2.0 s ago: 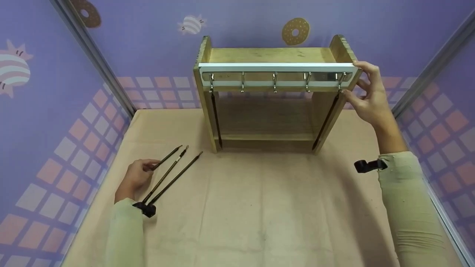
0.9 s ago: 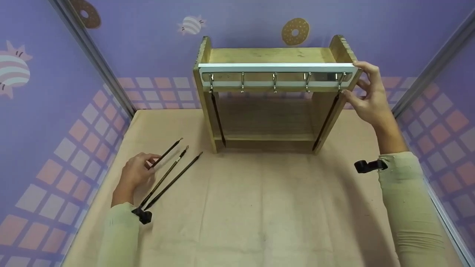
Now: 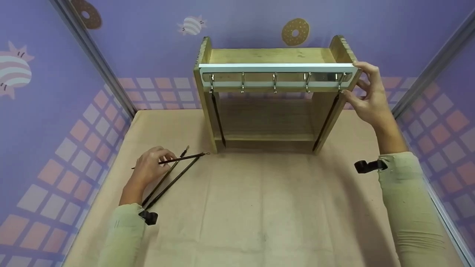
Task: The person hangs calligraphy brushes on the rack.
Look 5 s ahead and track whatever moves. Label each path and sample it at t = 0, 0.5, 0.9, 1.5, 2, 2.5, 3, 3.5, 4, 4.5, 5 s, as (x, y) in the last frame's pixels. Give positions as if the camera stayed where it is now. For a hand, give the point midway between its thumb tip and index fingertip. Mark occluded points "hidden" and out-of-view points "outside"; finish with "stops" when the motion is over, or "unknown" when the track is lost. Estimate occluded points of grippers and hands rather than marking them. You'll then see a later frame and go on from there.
dark reddish-brown calligraphy brush: (169, 161) (183, 158) (195, 156) (212, 155) (226, 147) (234, 141) (235, 134) (235, 131) (235, 131) (236, 131) (238, 130)
left hand: (169, 159) (182, 156) (193, 155) (210, 153) (221, 149) (230, 142) (232, 133) (232, 131) (232, 130) (233, 130) (236, 129)

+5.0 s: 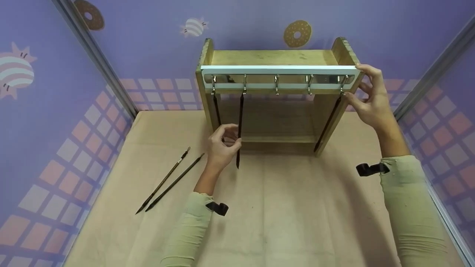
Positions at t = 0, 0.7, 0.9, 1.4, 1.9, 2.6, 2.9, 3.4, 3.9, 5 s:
dark reddish-brown calligraphy brush: (240, 131) (243, 127) (244, 125) stops
left hand: (237, 131) (241, 126) (241, 126) (241, 127) (240, 135) (223, 148) (211, 155) (186, 160) (173, 161) (168, 169)

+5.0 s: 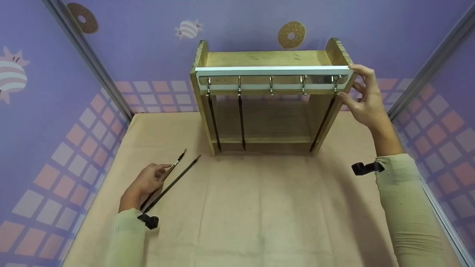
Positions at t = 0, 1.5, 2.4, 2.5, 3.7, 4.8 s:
brown calligraphy brush with white label: (160, 182) (164, 172) (172, 168) (175, 167) (211, 167) (248, 153)
left hand: (165, 172) (170, 165) (178, 162) (180, 161) (214, 161) (246, 150)

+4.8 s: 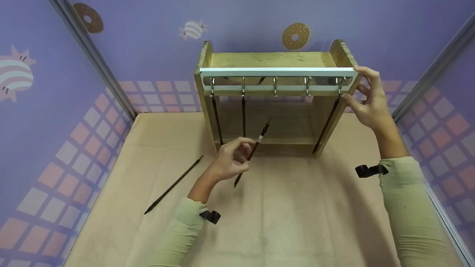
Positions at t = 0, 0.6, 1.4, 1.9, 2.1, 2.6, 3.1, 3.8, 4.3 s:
brown calligraphy brush with white label: (252, 154) (267, 142) (268, 137) (268, 135) (269, 134) (271, 131) (271, 127) stops
left hand: (249, 151) (264, 138) (265, 134) (265, 131) (266, 131) (267, 130) (266, 132) (258, 145) (235, 157)

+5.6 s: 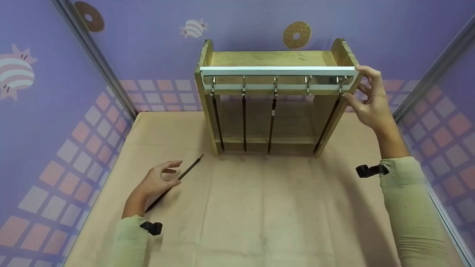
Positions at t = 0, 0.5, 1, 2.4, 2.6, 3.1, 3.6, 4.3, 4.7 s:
long dark calligraphy brush: (174, 184) (174, 184) (174, 184) (173, 177) (174, 172) (175, 158) (174, 152) (192, 148) (209, 146)
left hand: (180, 168) (177, 173) (177, 177) (177, 170) (178, 166) (173, 153) (173, 148) (190, 146) (207, 144)

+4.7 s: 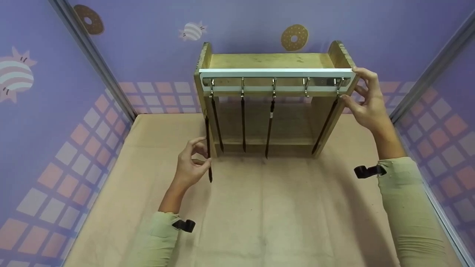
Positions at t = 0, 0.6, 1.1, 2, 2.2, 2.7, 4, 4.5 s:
long dark calligraphy brush: (209, 148) (237, 143) (259, 138) (290, 137) (295, 138) (301, 137) stops
left hand: (206, 146) (234, 140) (256, 136) (286, 136) (292, 136) (298, 135) stops

